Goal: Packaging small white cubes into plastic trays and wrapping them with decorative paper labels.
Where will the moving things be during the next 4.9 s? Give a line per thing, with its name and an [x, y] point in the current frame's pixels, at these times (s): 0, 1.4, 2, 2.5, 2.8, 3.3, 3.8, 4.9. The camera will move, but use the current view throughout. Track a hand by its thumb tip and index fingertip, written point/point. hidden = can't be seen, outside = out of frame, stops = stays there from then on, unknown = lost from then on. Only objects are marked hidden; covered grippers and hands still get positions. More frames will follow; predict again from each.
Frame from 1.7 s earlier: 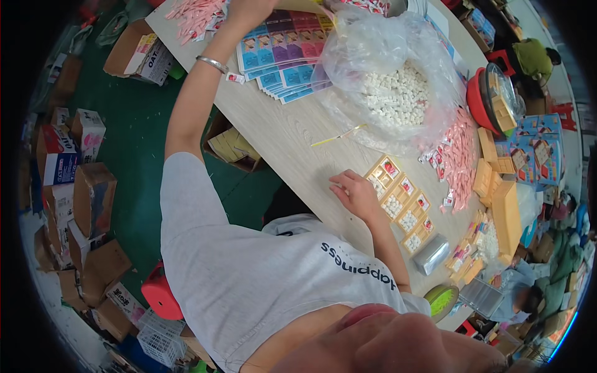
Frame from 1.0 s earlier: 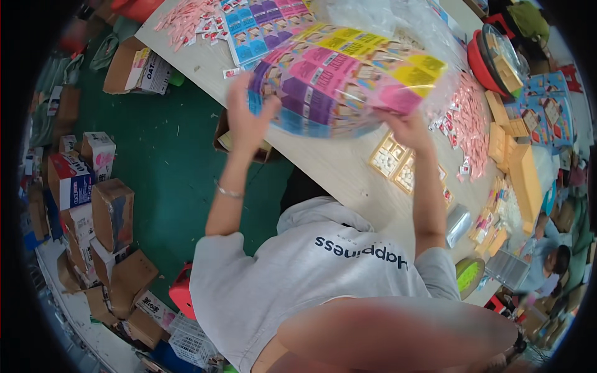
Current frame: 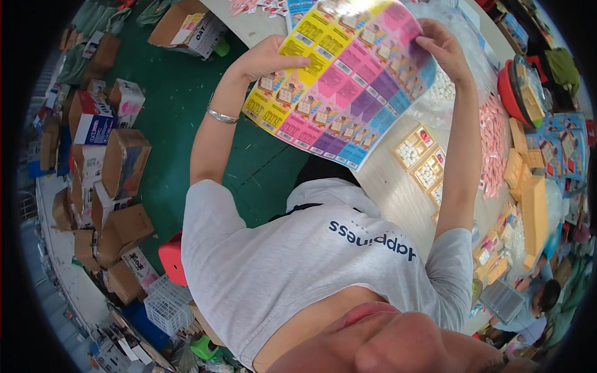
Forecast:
multicolored label sheet: [343, 82] [338, 112] [356, 85] [362, 69] [366, 67] [366, 81] [388, 67] [393, 204]
left hand: [306, 68]/[309, 60] [268, 90]/[256, 55] [262, 81]/[261, 58] [255, 73]/[254, 59] [250, 70]/[252, 59] [236, 64]/[238, 61] [253, 83]/[251, 85] [362, 126]/[359, 126]
right hand: [418, 44]/[413, 33] [417, 114]/[422, 90] [436, 113]/[442, 90] [449, 107]/[456, 89] [454, 106]/[461, 89] [465, 105]/[471, 97] [479, 129]/[485, 132] [460, 235]/[459, 232]

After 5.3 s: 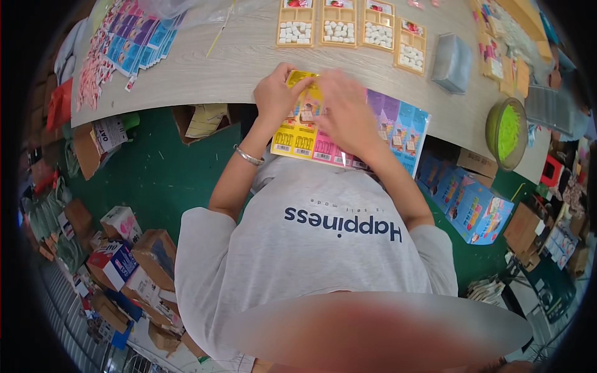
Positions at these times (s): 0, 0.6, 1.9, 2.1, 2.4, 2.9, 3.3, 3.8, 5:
multicolored label sheet: [359, 123] [360, 115] [304, 94] [192, 85] [195, 36] [191, 39] stops
yellow label strip: hidden [293, 107] [332, 170] [368, 126] [414, 94] [463, 63] [454, 62] [457, 62] [296, 35]
yellow label strip: hidden hidden [254, 101] [125, 94] [152, 40] [150, 45] stops
yellow tray of white cubes: [296, 22] [296, 22] [296, 22] [296, 22] [296, 22] [296, 22] [296, 22] [296, 22] [295, 41]
clear plastic lid: hidden hidden hidden hidden hidden [453, 62] [453, 62] [456, 62] [294, 39]
left hand: [303, 76]/[290, 73] [288, 66]/[293, 67] [199, 59]/[210, 57] [111, 55]/[111, 48] outside [455, 58]/[443, 54] [448, 52]/[434, 47] [453, 56]/[439, 40] [284, 43]/[270, 43]
right hand: [330, 111]/[336, 78] [304, 76]/[298, 57] [378, 173]/[386, 159] [414, 123]/[424, 110] [449, 96]/[452, 92] [480, 70]/[478, 71] [469, 66]/[467, 69] [469, 67]/[468, 69] [312, 36]/[323, 31]

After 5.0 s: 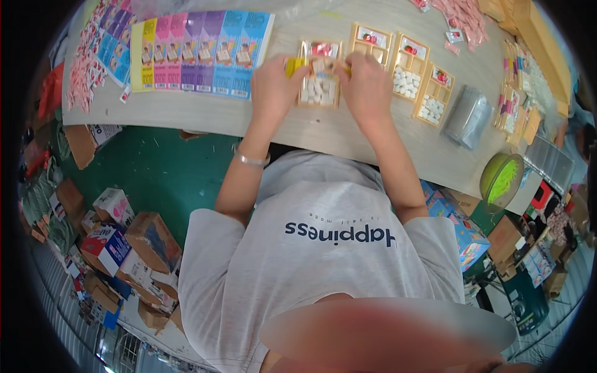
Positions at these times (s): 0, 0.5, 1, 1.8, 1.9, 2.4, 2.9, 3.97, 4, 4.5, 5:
multicolored label sheet: [198, 52] [198, 52] [198, 52] [198, 52] [198, 52] [198, 52] [198, 52] [198, 52] [198, 52] [203, 44] [211, 44]
yellow label strip: [321, 66] [306, 141] [333, 138] [343, 179] [355, 172] hidden hidden hidden hidden hidden hidden
yellow tray of white cubes: [319, 75] [304, 146] [334, 141] [353, 179] [361, 176] [397, 125] [523, 120] hidden hidden hidden hidden
clear plastic lid: [319, 74] [303, 146] [334, 141] [373, 131] [378, 130] [404, 124] [525, 120] hidden hidden hidden hidden
left hand: [306, 73]/[290, 68] [292, 149]/[291, 144] [316, 149]/[323, 129] [335, 169]/[342, 171] [337, 175]/[344, 177] [391, 136]/[395, 124] [417, 77]/[416, 42] [290, 64]/[254, 29] [262, 58]/[231, 31] [191, 34]/[158, 28] [150, 36]/[127, 40]
right hand: [338, 72]/[353, 68] [326, 132]/[334, 122] [352, 139]/[347, 125] [351, 192]/[358, 179] [352, 189]/[360, 175] [401, 140]/[410, 125] [531, 118]/[524, 119] [364, 52]/[370, 24] [365, 50]/[372, 22] [489, 114]/[495, 106] [373, 53]/[367, 29]

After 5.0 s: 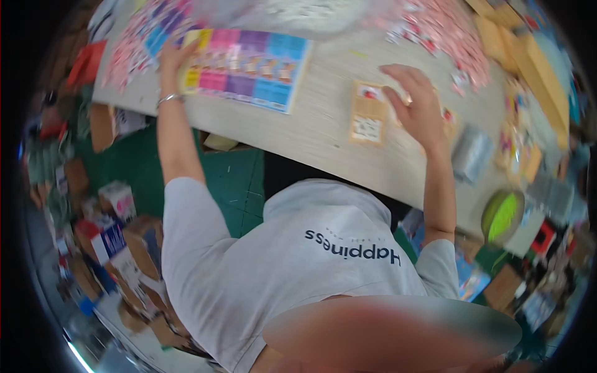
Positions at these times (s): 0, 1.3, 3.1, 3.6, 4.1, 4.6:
multicolored label sheet: [243, 67] [246, 70] [257, 75] stops
yellow label strip: [196, 62] [197, 134] [488, 165] [374, 108] [359, 138] [331, 169]
yellow tray of white cubes: [368, 114] [368, 114] [368, 114] [366, 113] [355, 145] [329, 174]
clear plastic lid: hidden hidden [481, 152] [366, 111] [355, 144] [329, 172]
left hand: [190, 46]/[167, 44] [179, 53]/[180, 51] [472, 151]/[464, 139] [354, 108]/[345, 110] [345, 142]/[330, 137] [319, 178]/[319, 171]
right hand: [385, 86]/[381, 66] [236, 159]/[239, 150] [493, 175]/[503, 177] [390, 109]/[400, 107] [374, 141]/[389, 135] [352, 167]/[363, 159]

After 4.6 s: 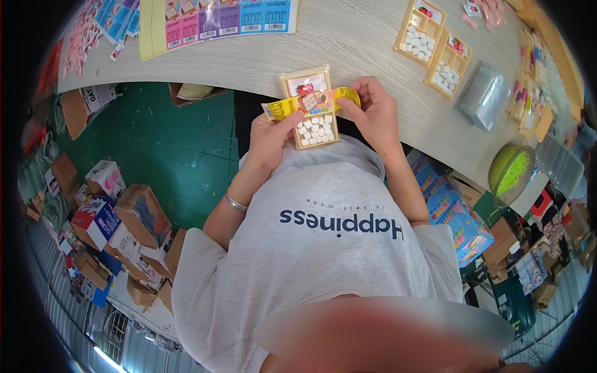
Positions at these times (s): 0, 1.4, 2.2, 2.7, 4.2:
yellow label strip: [312, 103] [355, 157] [535, 93] hidden hidden
pink label strip: [173, 22] [173, 22] [173, 22] [173, 22] [191, 30]
yellow tray of white cubes: [312, 109] [359, 154] [539, 101] [523, 97] hidden
yellow tray of white cubes: [420, 32] [420, 32] [420, 32] [408, 27] [416, 27]
clear plastic lid: [312, 107] hidden [537, 98] [523, 96] hidden
left hand: [299, 114]/[300, 106] [334, 150]/[348, 152] [460, 45]/outside [427, 81]/[456, 37] outside
right hand: [340, 100]/[353, 91] [363, 166]/[367, 153] [546, 101]/[538, 92] [525, 91]/[533, 100] outside

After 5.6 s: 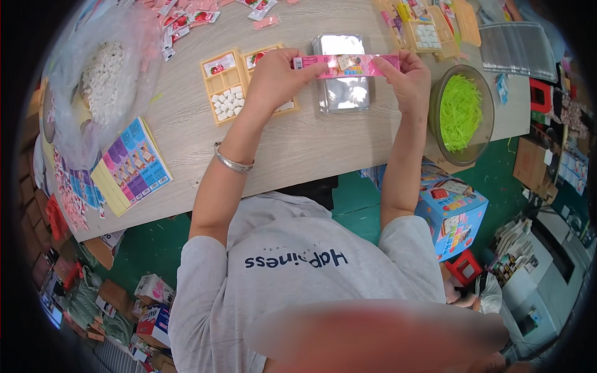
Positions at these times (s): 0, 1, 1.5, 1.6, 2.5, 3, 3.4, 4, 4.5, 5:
multicolored label sheet: [131, 166] [131, 166] [131, 166] [131, 166] [131, 166] [131, 166] [131, 166] [131, 166] [137, 168] [151, 170]
pink label strip: [346, 65] [243, 125] [215, 85] [211, 114] [201, 220] [183, 221] [202, 247] hidden hidden hidden
yellow tray of white cubes: [225, 88] [225, 88] [229, 90] [224, 118] [212, 216] [208, 191] [210, 243] [215, 167] [437, 10] hidden
clear plastic lid: [342, 73] [253, 129] [232, 87] [227, 114] [216, 211] [214, 180] [216, 172] [220, 160] hidden hidden
left hand: [327, 67]/[309, 72] [229, 133]/[226, 126] [217, 89]/[214, 96] [212, 120]/[208, 126] [208, 222]/[208, 213] [182, 200]/[154, 187] [202, 244]/[190, 244] [219, 194]/[204, 165] [128, 160]/[106, 143] [115, 167]/[107, 166]
right hand: [376, 57]/[386, 56] [281, 115]/[296, 102] [246, 69]/[255, 60] [239, 100]/[244, 91] [213, 212]/[208, 199] [222, 216]/[216, 200] [219, 252]/[211, 244] [234, 176]/[231, 165] outside [137, 147]/[128, 139]

